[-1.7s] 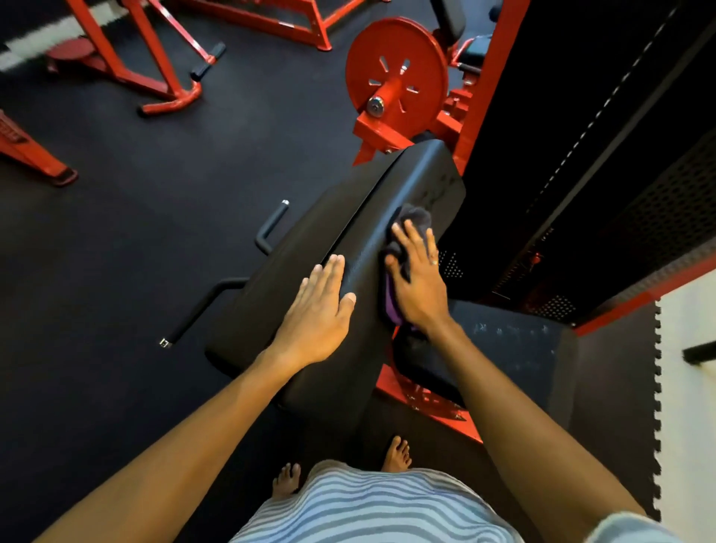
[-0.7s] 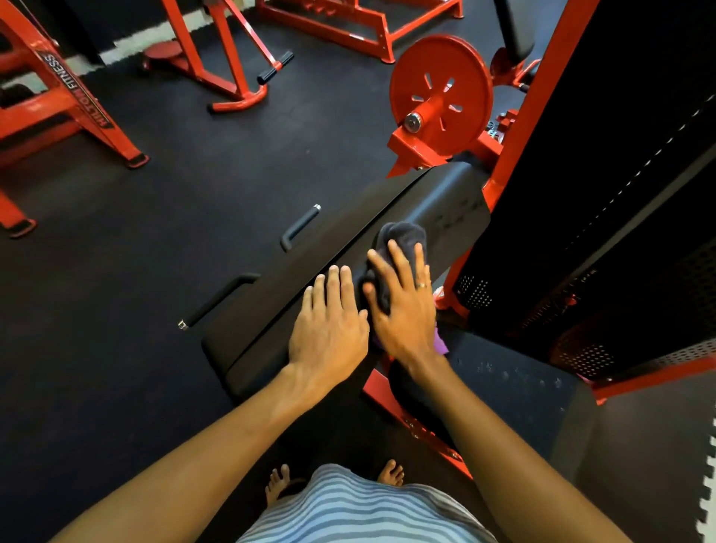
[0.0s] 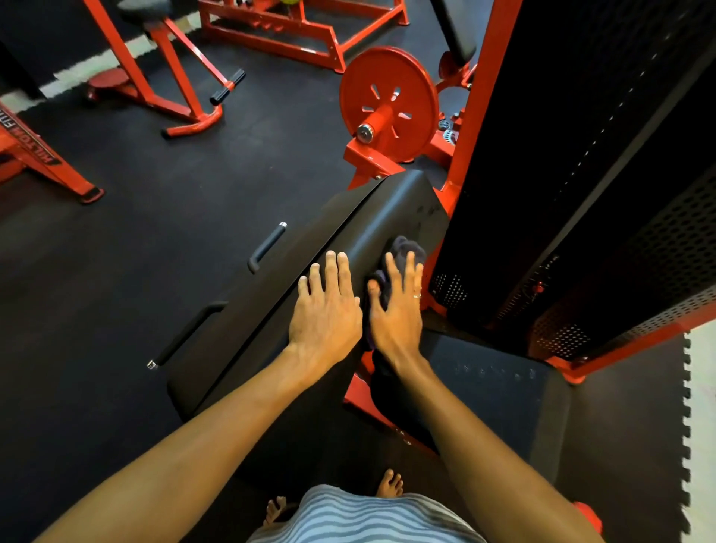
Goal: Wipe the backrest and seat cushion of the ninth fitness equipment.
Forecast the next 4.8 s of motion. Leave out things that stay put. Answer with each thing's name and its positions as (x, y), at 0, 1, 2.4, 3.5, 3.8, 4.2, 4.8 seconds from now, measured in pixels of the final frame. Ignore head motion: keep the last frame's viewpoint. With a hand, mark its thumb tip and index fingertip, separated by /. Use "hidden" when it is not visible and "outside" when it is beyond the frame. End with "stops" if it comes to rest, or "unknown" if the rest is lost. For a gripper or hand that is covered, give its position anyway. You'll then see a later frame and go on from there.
purple and dark gray towel: (396, 280) (424, 243) (400, 275) (453, 354) (502, 427) (532, 445) (522, 405)
left hand: (353, 297)/(333, 254) (390, 233)/(388, 197) (390, 231)/(387, 194) (421, 285)/(431, 256) (456, 361)/(464, 334) (481, 400)/(487, 369) (493, 399)/(487, 367)
right hand: (371, 279)/(387, 251) (417, 216)/(434, 200) (416, 241)/(431, 250) (443, 314)/(478, 307) (491, 389)/(535, 382) (518, 409)/(565, 408) (513, 390)/(522, 366)

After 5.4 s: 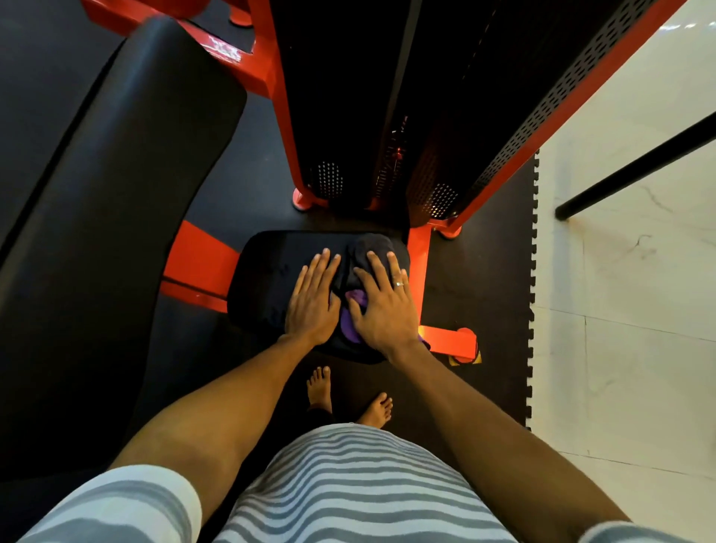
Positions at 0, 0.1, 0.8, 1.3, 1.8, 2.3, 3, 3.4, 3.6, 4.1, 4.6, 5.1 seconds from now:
purple and dark gray towel: (366, 291) (366, 275) (378, 291) (373, 294) (339, 263) (319, 257) (270, 255) (323, 271) (298, 271) (297, 262) (267, 257) (288, 257)
left hand: (331, 291)/(332, 255) (335, 285)/(332, 255) (338, 284)/(331, 256) (322, 298)/(307, 274) (317, 300)/(295, 279) (318, 298)/(294, 279) (292, 291)/(264, 284) (291, 299)/(260, 286) (292, 297)/(260, 290) (288, 291)/(261, 289) stops
right hand: (351, 294)/(360, 266) (352, 278)/(359, 253) (373, 280)/(397, 255) (363, 317)/(352, 289) (331, 271)/(318, 244) (312, 251)/(301, 228) (272, 256)/(252, 249) (334, 272)/(304, 271) (299, 272)/(268, 272) (302, 274)/(276, 249) (264, 258)/(262, 229) (283, 260)/(269, 230)

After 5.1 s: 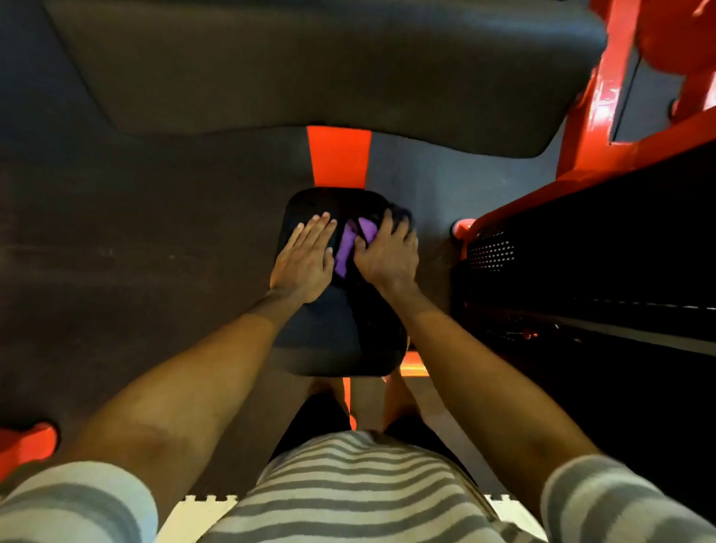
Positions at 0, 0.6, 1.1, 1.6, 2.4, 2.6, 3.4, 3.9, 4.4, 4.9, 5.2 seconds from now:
purple and dark gray towel: (365, 243) (360, 265) (341, 305) (306, 272) (308, 244) (303, 223) (287, 255) (295, 244) (318, 239) (339, 303) (296, 332)
left hand: (326, 251)/(327, 224) (303, 290)/(288, 265) (296, 324)/(273, 300) (282, 302)/(265, 295) (287, 300)/(271, 299) (283, 298)/(267, 295) (287, 301)/(275, 300) (283, 301)/(271, 298) (282, 310)/(260, 299) (276, 352)/(255, 343) (263, 361)/(258, 345)
right hand: (359, 239)/(392, 215) (358, 274)/(345, 240) (337, 317)/(322, 286) (314, 284)/(290, 265) (312, 257)/(289, 233) (298, 235)/(290, 212) (275, 283)/(273, 264) (280, 262)/(266, 243) (301, 244)/(291, 220) (329, 307)/(305, 286) (292, 344)/(256, 325)

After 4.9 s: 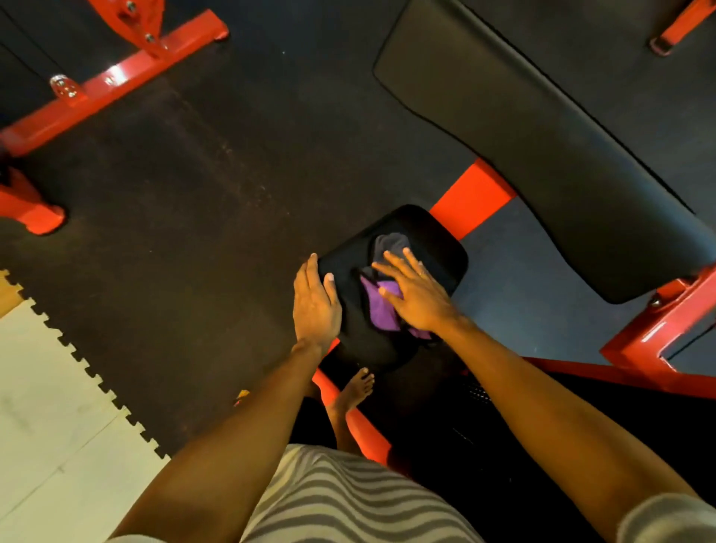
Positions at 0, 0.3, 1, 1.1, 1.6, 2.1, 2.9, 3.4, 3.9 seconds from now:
purple and dark gray towel: (389, 289) (348, 277) (336, 272) (348, 255) (353, 279) (358, 306) (352, 313) (328, 275) (329, 218)
left hand: (328, 275)/(313, 260) (310, 274)/(310, 266) (307, 275)/(312, 269) (307, 277)/(309, 266) (307, 276)/(310, 266) (315, 275)/(317, 260) (287, 287)/(299, 283) (277, 241)/(288, 240) (266, 179)/(272, 179)
right hand: (381, 284)/(377, 258) (339, 282)/(329, 249) (320, 263)/(321, 246) (329, 243)/(337, 234) (352, 280)/(347, 247) (349, 314)/(352, 275) (323, 317)/(350, 285) (307, 264)/(327, 246) (326, 207)/(325, 183)

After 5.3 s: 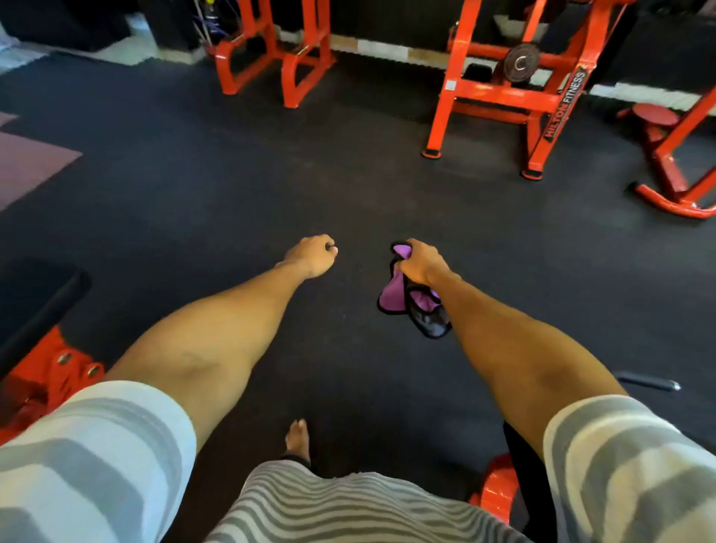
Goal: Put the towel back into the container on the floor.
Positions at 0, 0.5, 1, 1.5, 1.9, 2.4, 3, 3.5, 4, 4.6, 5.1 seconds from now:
purple and dark gray towel: (412, 290) (450, 209) (545, 183) (644, 190) outside outside outside outside outside outside outside
left hand: (334, 249)/(332, 246) (397, 158)/(397, 162) (505, 134)/(505, 139) (633, 134)/(631, 139) outside outside outside outside outside outside outside
right hand: (400, 264)/(400, 250) (451, 181)/(454, 173) (548, 158)/(555, 152) (661, 164)/(672, 161) outside outside outside outside outside outside outside

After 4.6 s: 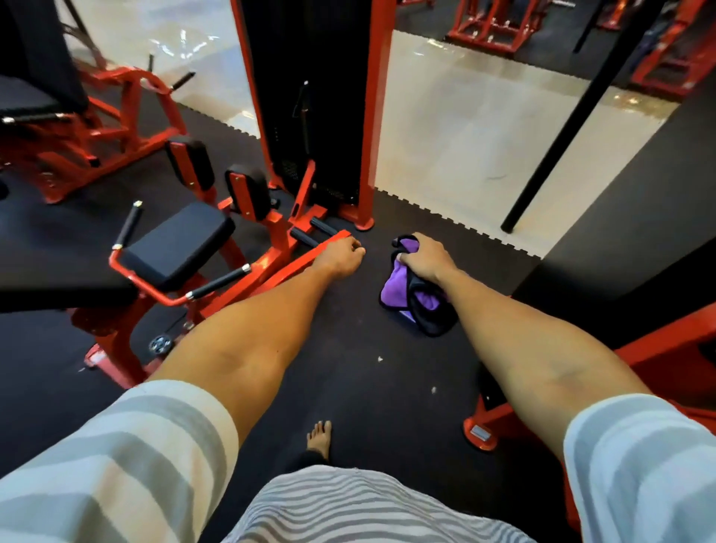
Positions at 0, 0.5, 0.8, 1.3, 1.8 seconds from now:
purple and dark gray towel: (414, 288) (429, 247) (441, 229) (453, 221) (461, 214)
left hand: (359, 250)/(356, 252) (391, 207)/(391, 212) (407, 193)/(406, 198) (424, 184)/(422, 190) (440, 182)/(437, 187)
right hand: (399, 259)/(402, 246) (421, 215)/(437, 206) (435, 201)/(450, 194) (448, 196)/(461, 194) (458, 196)/(466, 197)

